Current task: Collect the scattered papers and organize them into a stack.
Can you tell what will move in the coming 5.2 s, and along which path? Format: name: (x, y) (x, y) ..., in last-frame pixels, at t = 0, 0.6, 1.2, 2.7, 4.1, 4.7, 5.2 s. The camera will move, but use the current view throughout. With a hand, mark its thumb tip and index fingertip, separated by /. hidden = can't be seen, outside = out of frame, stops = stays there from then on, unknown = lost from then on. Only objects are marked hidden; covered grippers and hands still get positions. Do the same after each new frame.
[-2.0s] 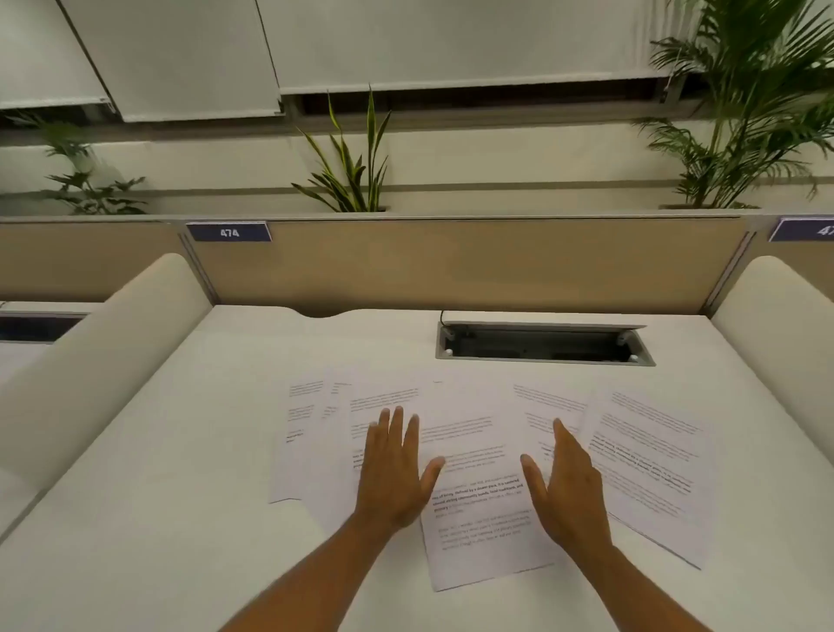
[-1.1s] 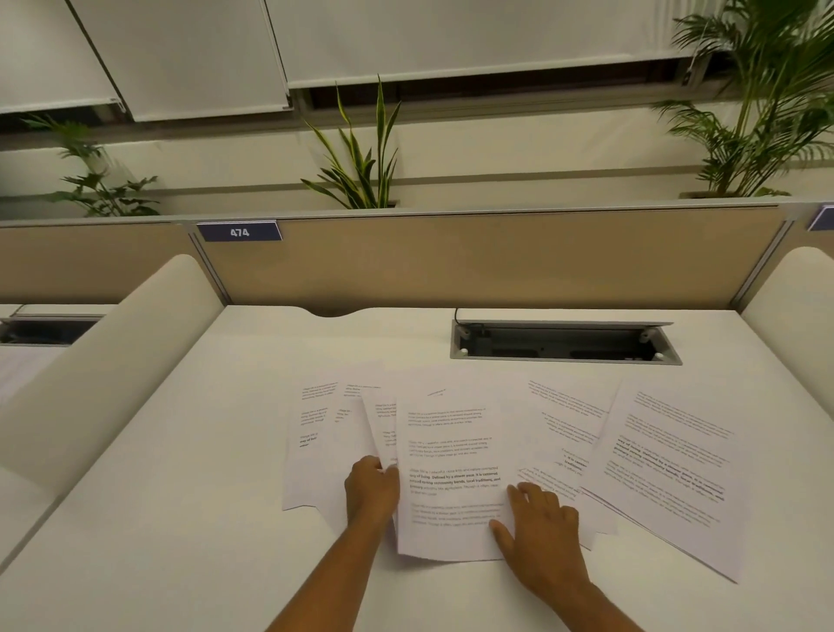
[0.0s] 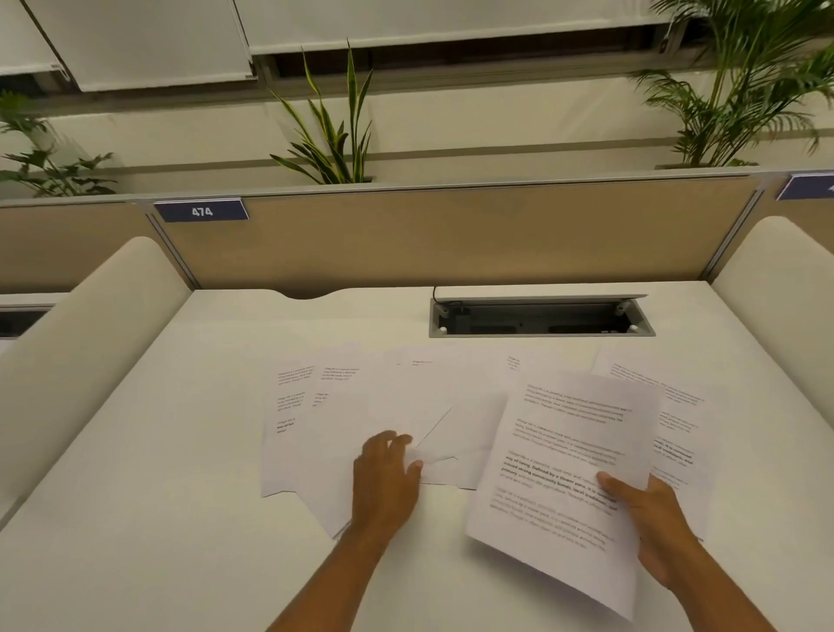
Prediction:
stack of printed papers: (563, 480) (589, 492) (590, 490) (593, 459) (508, 423) (512, 427) (420, 430)
printed paper sheets: (410, 414) (414, 417) (413, 414) (432, 340) hidden hidden hidden
printed paper sheets: (671, 424) (671, 424) (671, 424) (671, 424) (671, 424) (671, 424) (645, 432)
left hand: (420, 458)/(408, 438) (454, 462)/(425, 420) (432, 446)/(437, 417) (409, 363)/(414, 323) (467, 410)/(460, 379) (469, 425)/(467, 411) (394, 436)/(385, 418)
right hand: (599, 478)/(603, 459) (623, 494)/(625, 474) (624, 492)/(629, 472) (624, 458)/(628, 438) (536, 408)/(553, 377) (544, 417)/(559, 397) (643, 472)/(725, 501)

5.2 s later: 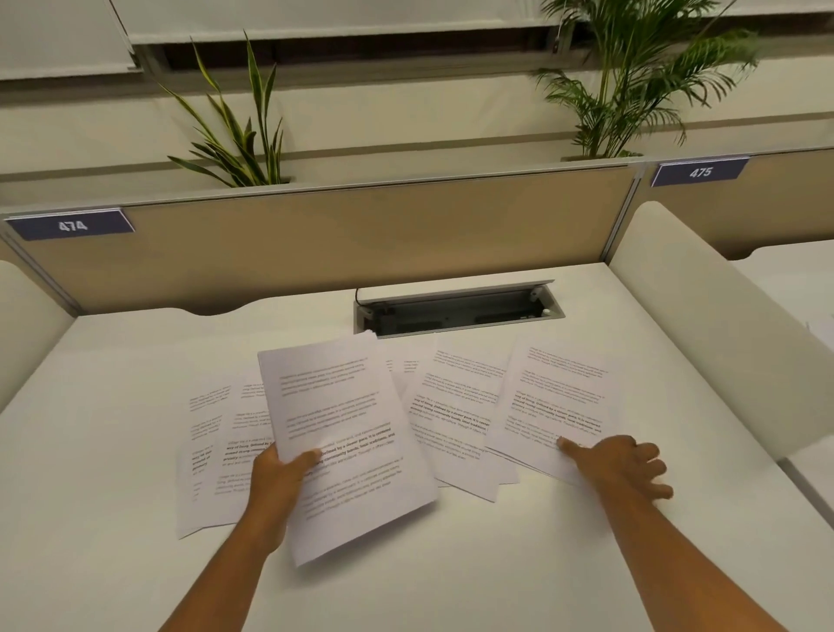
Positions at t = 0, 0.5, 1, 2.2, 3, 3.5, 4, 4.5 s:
stack of printed papers: (344, 440) (355, 457) (367, 464) (417, 472) (431, 464) (460, 454) stops
printed paper sheets: (554, 410) (541, 407) (523, 409) (413, 459) hidden hidden hidden hidden
printed paper sheets: (228, 450) (228, 450) (228, 450) (228, 450) (228, 450) (257, 444) (298, 428) (305, 430)
left hand: (317, 451)/(307, 433) (329, 464)/(321, 446) (338, 472)/(332, 452) (363, 447)/(360, 437) (384, 457)/(384, 436) (277, 435)/(182, 457) (321, 439)/(225, 440) (281, 454)/(238, 449)
right hand: (559, 446)/(628, 461) (551, 448)/(597, 441) (549, 451)/(572, 439) (454, 474)/(460, 430) (457, 449)/(452, 430) (491, 445)/(489, 430) stops

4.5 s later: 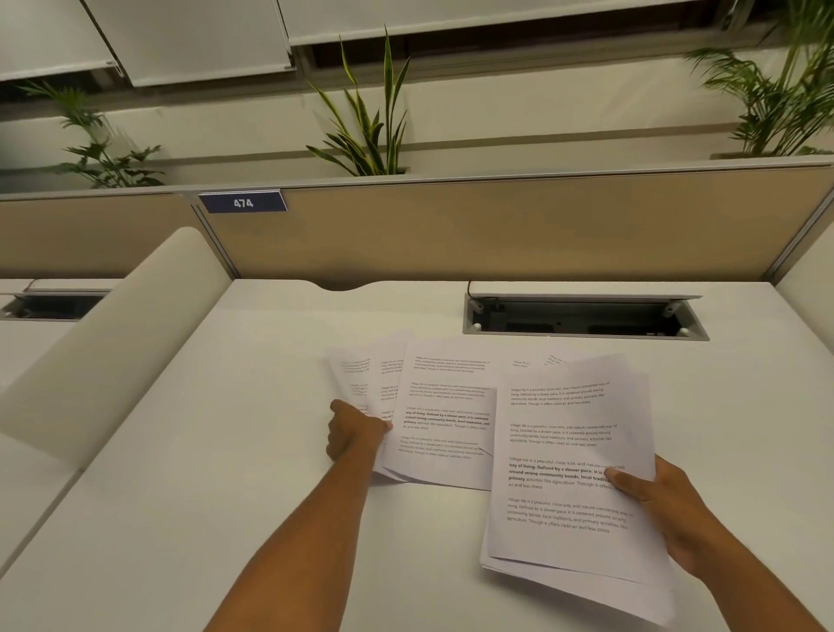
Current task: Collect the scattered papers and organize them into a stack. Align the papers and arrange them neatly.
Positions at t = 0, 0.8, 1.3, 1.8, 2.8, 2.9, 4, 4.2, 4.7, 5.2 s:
stack of printed papers: (573, 474) (580, 471) (525, 452) (539, 457) (555, 446) (556, 444) (656, 444) (699, 451) (724, 479) (728, 493)
printed paper sheets: (424, 410) (379, 386) (470, 425) hidden hidden hidden hidden hidden hidden hidden
printed paper sheets: (619, 418) (619, 418) (619, 418) (619, 418) (619, 418) (619, 418) (619, 418) (609, 419) (661, 423) (723, 399)
left hand: (390, 428)/(354, 415) (327, 417)/(326, 406) (430, 442)/(431, 430) (494, 443)/(484, 424) (526, 453)/(509, 408) (523, 451)/(505, 408) (501, 432)/(489, 418) (533, 421)/(489, 410) (541, 431)/(506, 407) (519, 389)/(528, 377)
right hand: (607, 473)/(606, 455) (614, 471)/(612, 449) (578, 416)/(571, 403) (574, 446)/(568, 420) (582, 458)/(590, 417) (585, 459)/(595, 418) (680, 476)/(682, 469) (728, 484)/(732, 474) (758, 510)/(762, 498) (763, 525)/(767, 505)

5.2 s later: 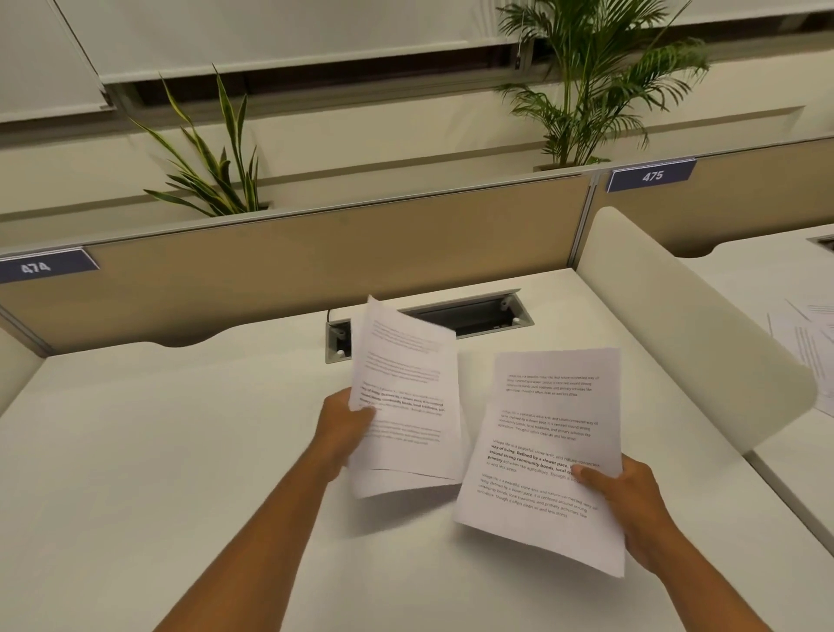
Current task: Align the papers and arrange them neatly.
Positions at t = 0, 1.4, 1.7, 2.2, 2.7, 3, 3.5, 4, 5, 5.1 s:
stack of printed papers: (547, 453) (386, 462) (386, 461) (392, 464) (395, 470) (395, 470) (391, 441) (385, 454) (390, 448) (381, 446)
left hand: (369, 409)/(375, 395) (339, 464)/(326, 423) (348, 472)/(343, 435) (359, 485)/(355, 449) (364, 484)/(357, 453) (361, 498)/(361, 469) (306, 455)/(311, 432) (310, 483)/(311, 459) (299, 450)/(318, 441) (300, 437)/(320, 432)
right hand: (572, 473)/(574, 455) (415, 451)/(421, 417) (408, 457)/(412, 421) (412, 461)/(415, 429) (350, 443)/(356, 348) (361, 437)/(362, 428) (452, 400)/(441, 405) (443, 465)/(440, 442) (441, 399)/(447, 352) (412, 408)/(417, 355)

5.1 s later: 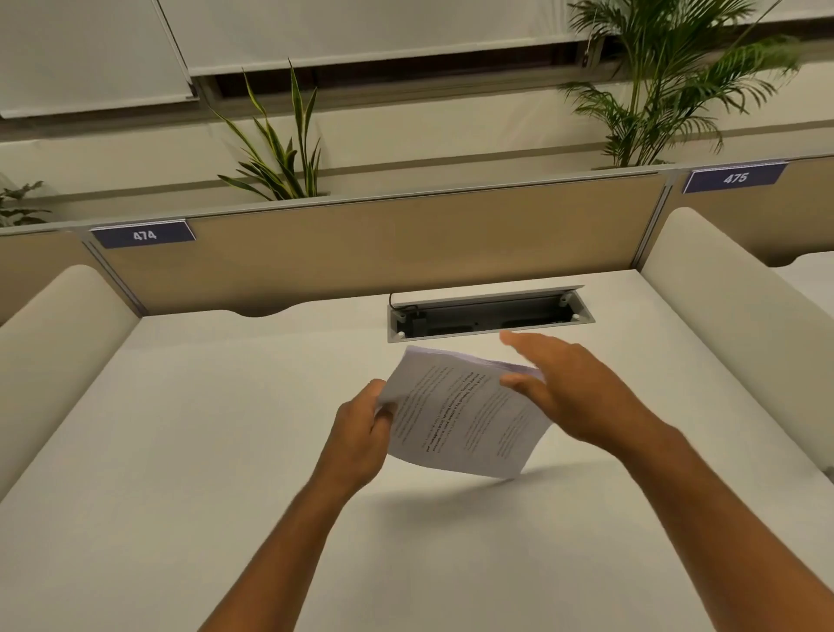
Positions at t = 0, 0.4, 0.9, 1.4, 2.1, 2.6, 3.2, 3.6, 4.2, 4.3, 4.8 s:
stack of printed papers: (459, 413) (459, 394) (448, 407) (443, 410) (468, 384) (457, 414) (430, 385) (448, 404) (424, 417) (415, 419) (300, 423)
left hand: (386, 397)/(402, 395) (366, 370)/(347, 338) (382, 398)/(398, 386) (383, 423)/(394, 404) (381, 395)/(395, 400) (437, 406)/(431, 384) (371, 392)/(375, 378) (379, 411)/(394, 404) (356, 412)/(351, 398) (343, 411)/(331, 394) (233, 421)/(232, 402)
right hand: (496, 378)/(500, 332) (505, 367)/(495, 366) (514, 393)/(499, 396) (505, 421)/(489, 418) (529, 395)/(527, 378) (451, 394)/(443, 326) (491, 369)/(475, 379) (505, 415)/(490, 402) (494, 418)/(474, 420) (478, 414)/(457, 417) (355, 412)/(339, 423)

